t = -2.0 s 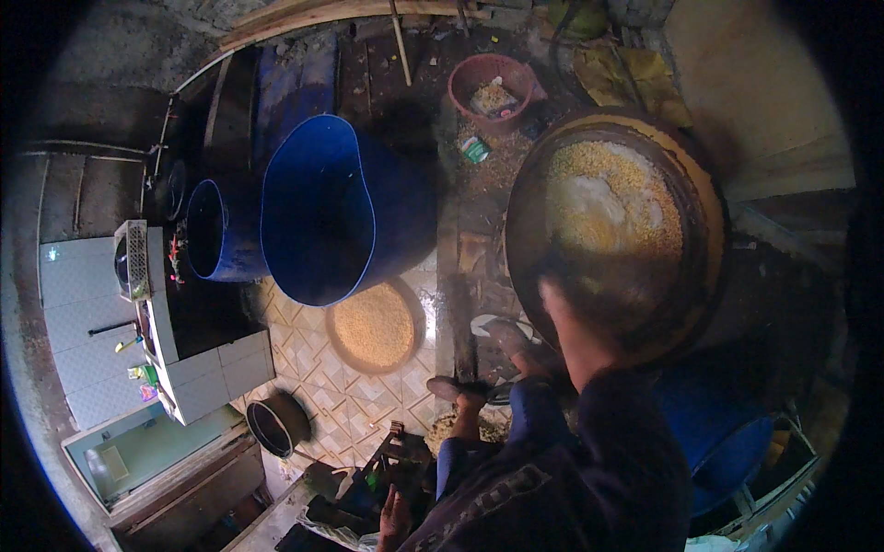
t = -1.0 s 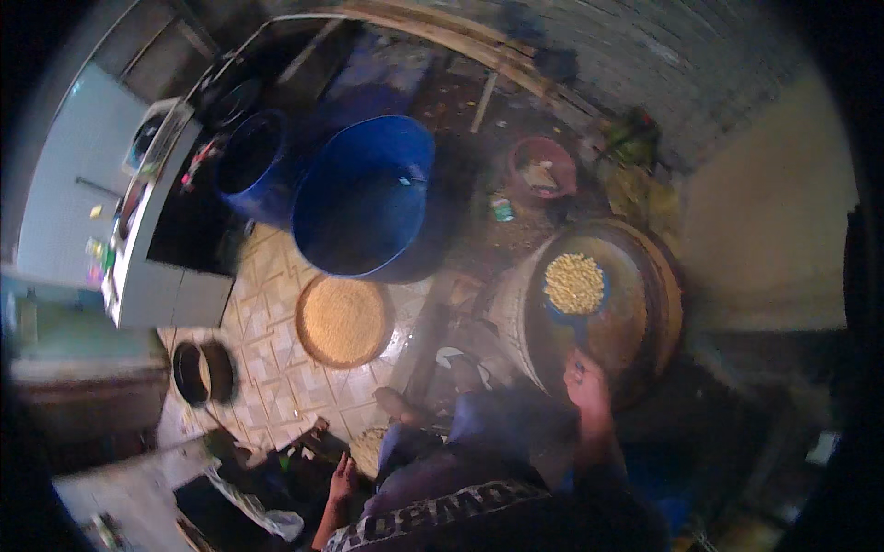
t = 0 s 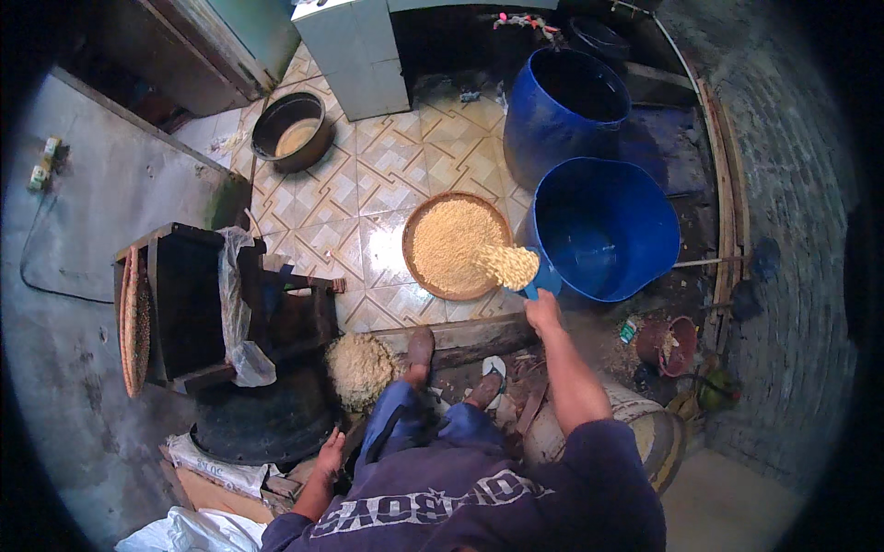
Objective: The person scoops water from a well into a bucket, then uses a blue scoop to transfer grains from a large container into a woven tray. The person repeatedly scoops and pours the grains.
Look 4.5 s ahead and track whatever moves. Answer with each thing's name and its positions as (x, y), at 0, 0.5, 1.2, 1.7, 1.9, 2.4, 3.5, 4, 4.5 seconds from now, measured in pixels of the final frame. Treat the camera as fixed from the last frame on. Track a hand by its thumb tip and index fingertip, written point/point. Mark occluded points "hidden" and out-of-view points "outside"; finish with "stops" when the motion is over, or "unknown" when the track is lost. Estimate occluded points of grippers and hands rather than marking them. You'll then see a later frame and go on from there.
blue plastic scoop: (528, 273) (537, 210) (630, 305) (583, 472) (554, 477) (592, 431) (632, 458) (630, 405) (544, 280)
left hand: (341, 434)/(335, 427) (338, 420)/(332, 416) (357, 404)/(349, 396) (383, 388)/(393, 375) (378, 390)/(389, 381) (379, 403)/(386, 392) (378, 386)/(383, 365) (380, 402)/(373, 384) (350, 436)/(342, 430)
right hand: (530, 300)/(534, 293) (536, 257)/(538, 246) (597, 366)/(613, 345) (569, 465)/(570, 466) (546, 455)/(542, 455) (584, 421)/(579, 418) (604, 483)/(606, 477) (609, 450)/(614, 438) (545, 311)/(546, 307)

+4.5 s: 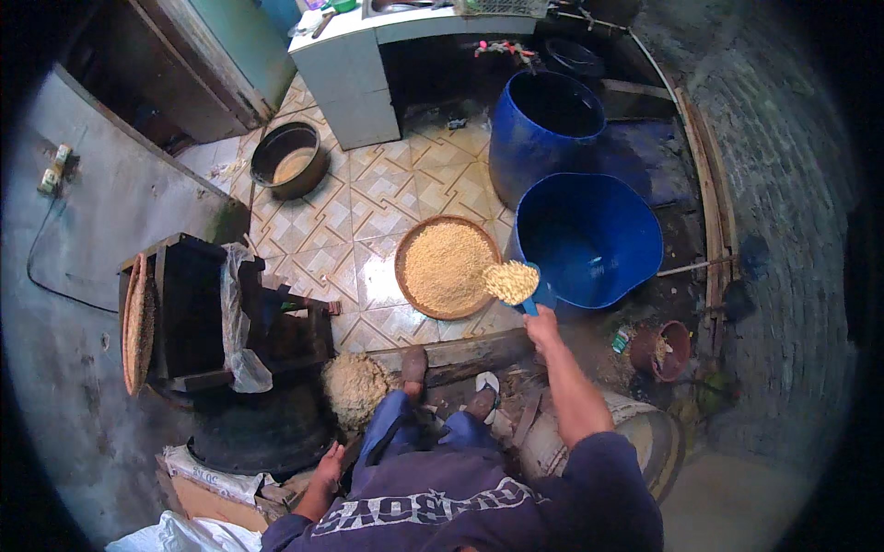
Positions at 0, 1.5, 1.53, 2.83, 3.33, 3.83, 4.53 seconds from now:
blue plastic scoop: (525, 288) (668, 423) (661, 436) (594, 429) (624, 450) (635, 419) (518, 280)
left hand: (343, 446)/(336, 441) (356, 396)/(353, 386) (359, 395)/(356, 381) (361, 403)/(373, 390) (376, 405)/(387, 387) (372, 407)/(367, 395) (335, 446)/(329, 442)
right hand: (528, 317)/(528, 314) (626, 441)/(636, 440) (621, 451)/(631, 450) (577, 436)/(576, 432) (597, 475)/(600, 469) (605, 463)/(610, 451) (516, 308)/(524, 303)

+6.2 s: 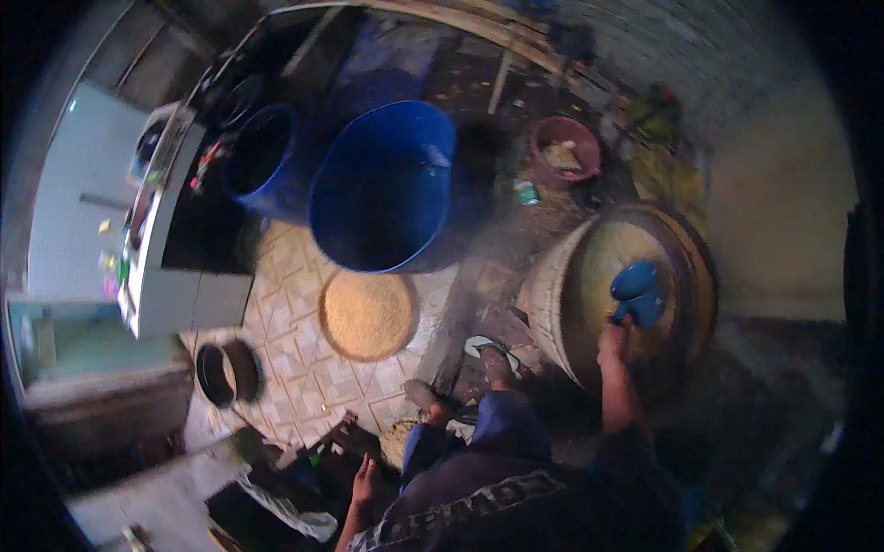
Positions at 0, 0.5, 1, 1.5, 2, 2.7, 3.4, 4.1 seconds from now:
blue plastic scoop: (637, 294) (621, 342) (590, 286) (583, 289) (615, 295) (388, 308) (304, 278) (389, 239)
left hand: (378, 470)/(369, 455) (368, 478)/(368, 465) (377, 483)/(376, 470) (393, 468)/(386, 452) (402, 469)/(391, 453) (403, 492)/(404, 487) (399, 505)/(399, 502) (403, 491)/(405, 488)
right hand: (612, 320)/(619, 314) (596, 336)/(596, 339) (559, 297)/(561, 291) (583, 323)/(583, 324) (619, 353)/(620, 343) (423, 332)/(419, 324) (338, 303)/(334, 294) (422, 316)/(426, 286)

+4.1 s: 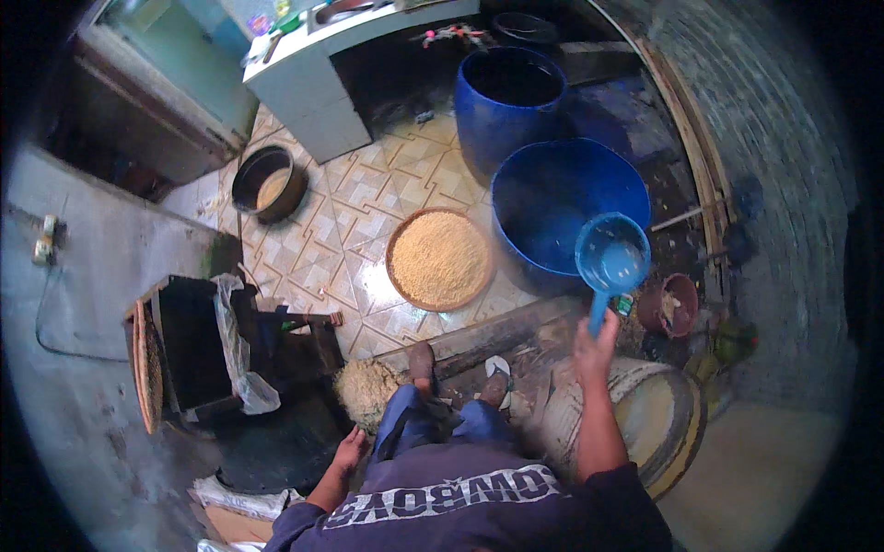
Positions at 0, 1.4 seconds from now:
blue plastic scoop: (612, 259) (586, 431)
right hand: (583, 326)/(598, 309) (581, 432)/(581, 437)

